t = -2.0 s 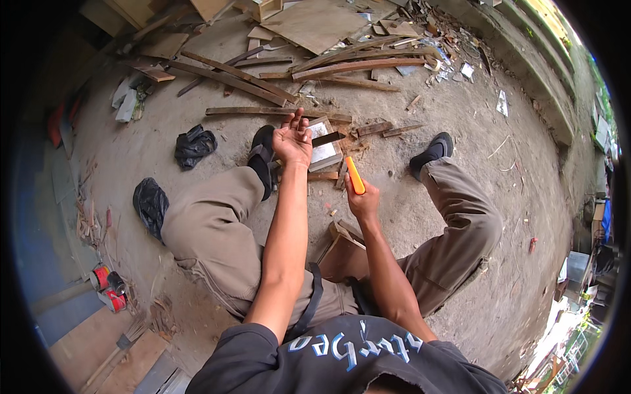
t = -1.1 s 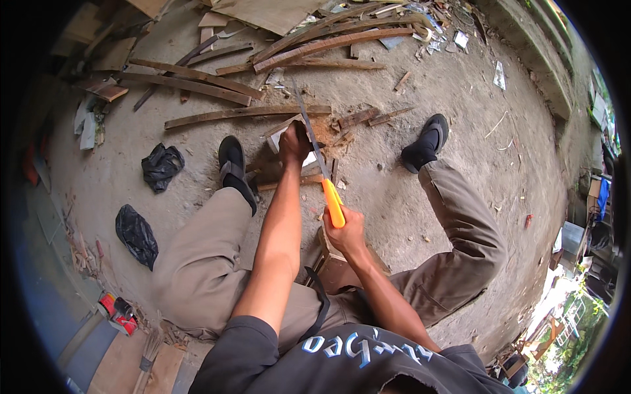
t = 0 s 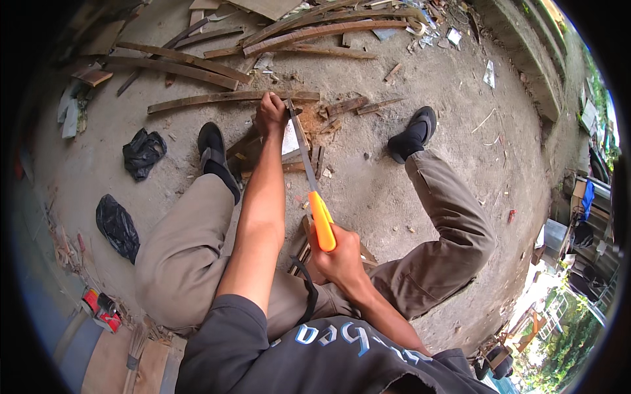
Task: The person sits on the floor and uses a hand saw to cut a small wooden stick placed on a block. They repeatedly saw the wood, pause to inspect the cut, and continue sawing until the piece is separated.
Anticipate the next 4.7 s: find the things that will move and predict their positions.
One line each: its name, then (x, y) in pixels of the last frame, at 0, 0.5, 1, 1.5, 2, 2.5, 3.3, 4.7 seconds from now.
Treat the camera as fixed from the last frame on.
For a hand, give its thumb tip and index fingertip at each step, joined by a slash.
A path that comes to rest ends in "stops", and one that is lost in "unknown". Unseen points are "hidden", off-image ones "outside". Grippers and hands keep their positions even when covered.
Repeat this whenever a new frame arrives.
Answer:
hand saw with orange handle: (312, 180) (320, 163) (325, 169) (312, 161) (299, 167) (297, 155) (293, 131) (369, 147)
dark wooden stick: (256, 136) (259, 130) (257, 129) (259, 134) (252, 131) (249, 132) (242, 136) (253, 129)
left hand: (274, 92)/(275, 98) (277, 89)/(278, 94) (276, 85)/(277, 90) (278, 93)/(279, 97) (266, 85)/(268, 91) (262, 88)/(264, 96) (259, 92)/(259, 100) (285, 109)/(279, 98)
right hand: (312, 231)/(320, 235) (323, 198)/(329, 208) (328, 208)/(334, 217) (312, 202)/(318, 207) (300, 223)/(305, 221) (302, 217)/(307, 212) (291, 189)/(295, 186) (350, 181)/(356, 183)

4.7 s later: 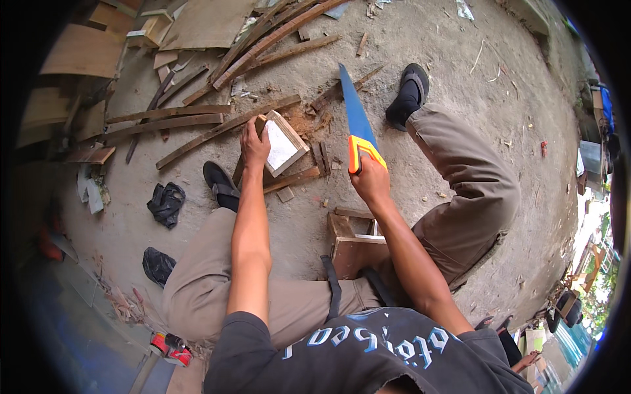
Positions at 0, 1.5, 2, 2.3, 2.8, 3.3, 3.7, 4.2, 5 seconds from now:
hand saw with orange handle: (359, 126) (357, 158) stops
dark wooden stick: (246, 153) (254, 204) (228, 111) (210, 96) (198, 98) (231, 70) (199, 51) (187, 43) (186, 104)
left hand: (267, 123)/(258, 115) (217, 73)/(259, 73) (143, 58)/(159, 58) (106, 75)/(126, 73) (79, 102)/(100, 83) (85, 100)/(100, 77) (60, 118)/(67, 95) (80, 130)/(78, 118) (100, 154)/(96, 142)
right hand: (354, 167)/(361, 166) (257, 30)/(261, 24) (223, 95)/(236, 85) (231, 114)/(229, 94) (233, 114)/(226, 85) (265, 80)/(253, 53) (279, 59)/(284, 25) outside (287, 109)/(294, 86)

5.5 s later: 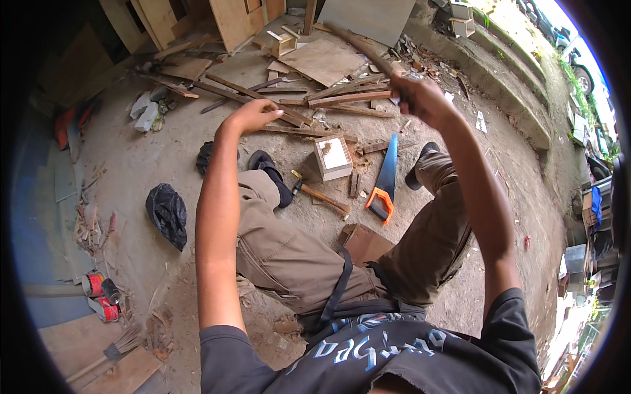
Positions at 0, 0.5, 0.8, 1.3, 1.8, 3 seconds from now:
dark wooden stick: (373, 56) (383, 57) (318, 69) (292, 94) (266, 117) (260, 126)
left hand: (279, 114)/(274, 112) (254, 134)/(249, 136) (231, 96)/(231, 101) (247, 115)/(235, 116) (225, 127)/(219, 131) (232, 114)/(228, 118)
right hand: (394, 74)/(391, 87) (371, 75)/(379, 85) (348, 91)/(359, 92) (310, 110)/(321, 102) (283, 129)/(291, 119) (275, 132)/(275, 128)

